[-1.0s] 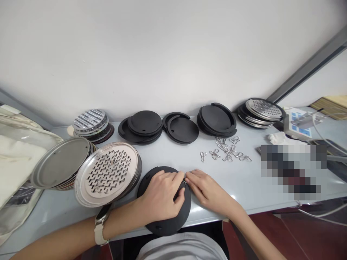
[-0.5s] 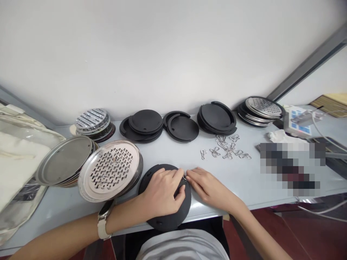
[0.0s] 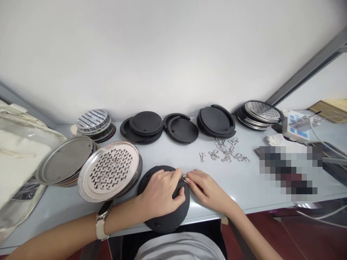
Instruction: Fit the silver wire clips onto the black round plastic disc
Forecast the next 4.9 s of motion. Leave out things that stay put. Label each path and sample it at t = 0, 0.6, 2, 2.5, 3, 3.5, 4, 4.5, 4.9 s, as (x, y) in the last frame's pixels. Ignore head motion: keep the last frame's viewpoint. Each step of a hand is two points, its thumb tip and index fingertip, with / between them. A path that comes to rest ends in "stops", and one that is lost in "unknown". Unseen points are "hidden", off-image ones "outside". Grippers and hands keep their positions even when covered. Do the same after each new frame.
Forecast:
left hand: (180, 188)/(180, 183) (182, 187)/(184, 182) (183, 187)/(184, 184) (182, 188)/(184, 184) (183, 189)/(188, 185) stops

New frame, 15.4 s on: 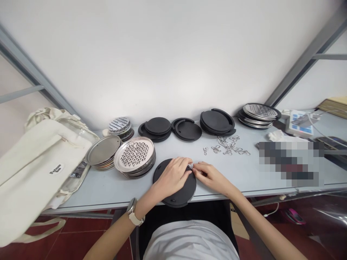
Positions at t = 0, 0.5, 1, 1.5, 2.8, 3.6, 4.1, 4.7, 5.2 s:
right hand: (193, 170)/(200, 178) (194, 169)/(198, 177) (194, 168)/(192, 174) (193, 168)/(193, 175) (193, 168)/(196, 176) (193, 169)/(190, 173) (194, 169)/(191, 173) (194, 169)/(191, 174) (194, 170)/(194, 177)

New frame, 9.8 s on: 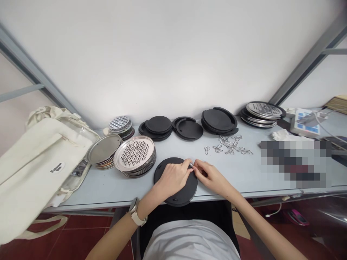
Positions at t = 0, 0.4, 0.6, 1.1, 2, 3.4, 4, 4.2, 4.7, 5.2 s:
left hand: (191, 169)/(191, 164) (191, 170)/(192, 164) (192, 169)/(192, 164) (191, 169)/(191, 167) (181, 210)/(181, 169) (179, 203)/(183, 175) stops
right hand: (195, 168)/(199, 174) (194, 167)/(200, 175) (194, 166)/(199, 175) (195, 166)/(197, 171) (192, 166)/(196, 171) (189, 161)/(191, 167) (189, 162)/(192, 169) (190, 162)/(193, 169) (191, 161)/(192, 165) (190, 163)/(186, 162)

